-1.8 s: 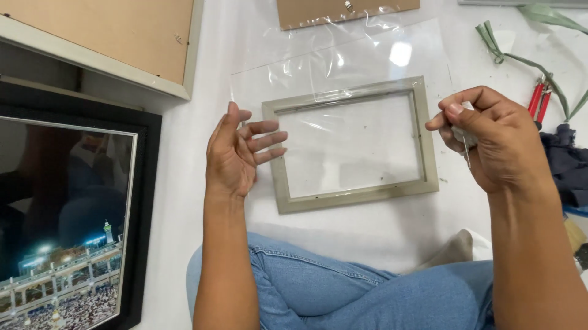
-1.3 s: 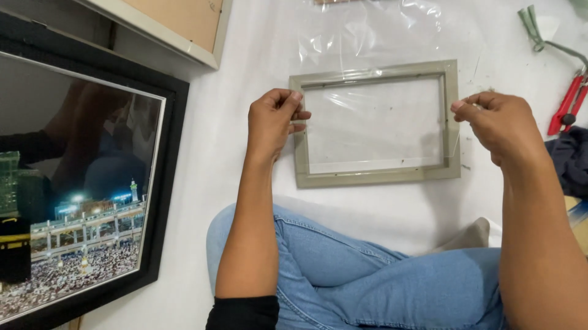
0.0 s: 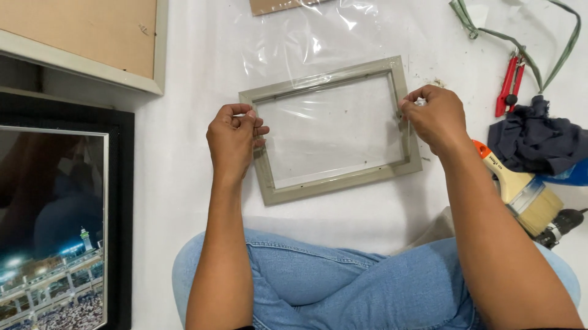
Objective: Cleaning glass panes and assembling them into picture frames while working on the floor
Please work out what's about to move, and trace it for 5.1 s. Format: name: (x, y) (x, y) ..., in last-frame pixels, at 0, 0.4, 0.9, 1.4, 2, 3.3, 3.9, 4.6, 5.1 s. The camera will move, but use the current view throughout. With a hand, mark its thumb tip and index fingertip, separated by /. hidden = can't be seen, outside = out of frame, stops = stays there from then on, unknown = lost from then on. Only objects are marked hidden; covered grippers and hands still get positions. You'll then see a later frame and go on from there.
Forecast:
left hand: (249, 113)/(250, 110) (253, 116)/(253, 113) (248, 122)/(249, 120) (253, 124)/(250, 125) (263, 126)/(257, 129) (254, 127)/(254, 124) stops
right hand: (405, 106)/(407, 106) (401, 111)/(403, 112) (396, 112)/(397, 113) (392, 112)/(397, 113) (406, 114)/(405, 111) (403, 119)/(402, 118) (401, 121)/(402, 117) (402, 120)/(404, 119) (406, 120)/(404, 117)

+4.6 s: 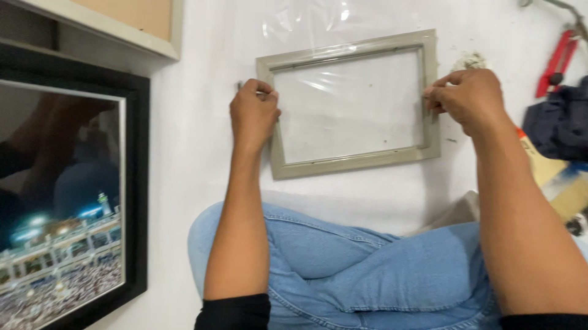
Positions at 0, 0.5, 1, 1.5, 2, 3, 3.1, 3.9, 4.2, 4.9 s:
crumpled white tissue: hidden hidden hidden hidden (442, 87) (446, 86) (444, 88) (434, 97) stops
left hand: (273, 96)/(272, 94) (272, 95)/(272, 91) (273, 92)/(272, 91) (267, 91)/(267, 87) (267, 96)/(266, 93) (272, 91)/(272, 92) (271, 89)/(272, 90) (271, 89)/(270, 90) (270, 90)/(270, 89) (273, 80)/(283, 79)
right hand: (429, 95)/(431, 95) (434, 95)/(431, 92) (428, 92)/(430, 96) (427, 97)/(429, 94) (424, 98)/(426, 99) (435, 111)/(426, 97) (433, 111)/(424, 96) (432, 111)/(432, 108) stops

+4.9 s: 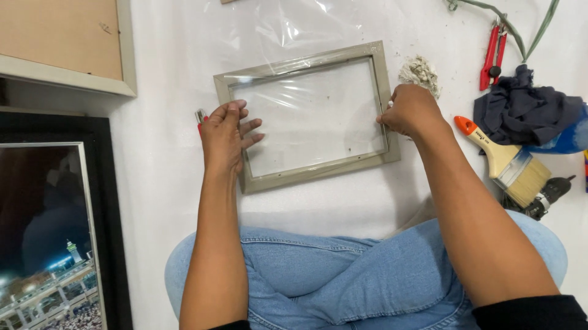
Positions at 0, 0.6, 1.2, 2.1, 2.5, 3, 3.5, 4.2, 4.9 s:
clear glass pane: (303, 119) (277, 123) (279, 125) (286, 126) stops
crumpled white tissue: (390, 104) (396, 91) (392, 92) (392, 95) (393, 94) hidden hidden (391, 94) (394, 95)
left hand: (231, 105)/(241, 103) (182, 109)/(197, 106) (180, 112)/(193, 110) (192, 118)/(193, 115) (198, 121)/(196, 118) (196, 123)/(197, 122) (196, 119)/(201, 120) (203, 124)/(205, 125) (211, 124)/(212, 122)
right hand: (389, 116)/(393, 110) (394, 101)/(394, 103) (391, 105)/(394, 98) (388, 111)/(395, 100) (388, 115)/(399, 96) (388, 115)/(395, 99) (389, 116)/(393, 98) (386, 110)/(391, 104) (387, 113)/(393, 104)

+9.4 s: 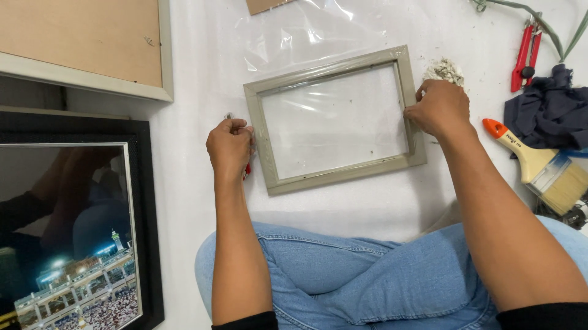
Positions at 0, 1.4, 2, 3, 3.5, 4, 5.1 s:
clear glass pane: (315, 126) (323, 125) (325, 124) (328, 127) (325, 128) (314, 127) (317, 126)
left hand: (247, 133)/(245, 128) (242, 126)/(250, 128) (249, 127)/(251, 131) (250, 135)/(255, 137) (249, 136)/(253, 133) (221, 129)/(235, 134) (226, 122)/(240, 133)
right hand: (413, 113)/(418, 106) (414, 116)/(417, 104) (403, 107)/(421, 101) (404, 107)/(422, 99) (401, 108)/(420, 97) (402, 107)/(422, 97) (400, 86)/(393, 87)

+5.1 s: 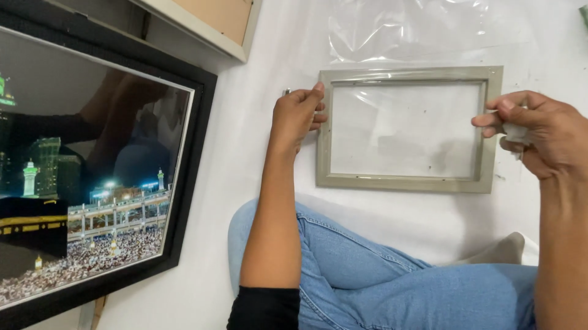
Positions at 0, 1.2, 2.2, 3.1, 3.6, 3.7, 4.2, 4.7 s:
clear glass pane: (404, 117) (411, 126) (408, 126) (419, 105) (304, 41) (266, 51) (149, 95) (157, 80)
clear glass pane: (418, 119) (418, 128) (416, 128) (426, 109) (467, 93) (469, 94) (454, 96) (448, 103)
crumpled white tissue: (514, 134) (510, 146) (504, 151) (532, 126) (566, 91) (570, 93) (552, 91) (558, 101)
left hand: (321, 86)/(324, 102) (329, 112)/(318, 110) (329, 112)/(319, 109) (329, 64)/(337, 95) (214, 57)/(232, 60) (174, 69)/(192, 70) (38, 28)/(55, 55) (81, 6)/(86, 29)
right hand: (506, 102)/(496, 101) (504, 122)/(495, 118) (498, 126)/(491, 121) (527, 96)/(511, 98) outside/(556, 53) outside/(559, 57) outside/(547, 59) (587, 33)/(548, 71)

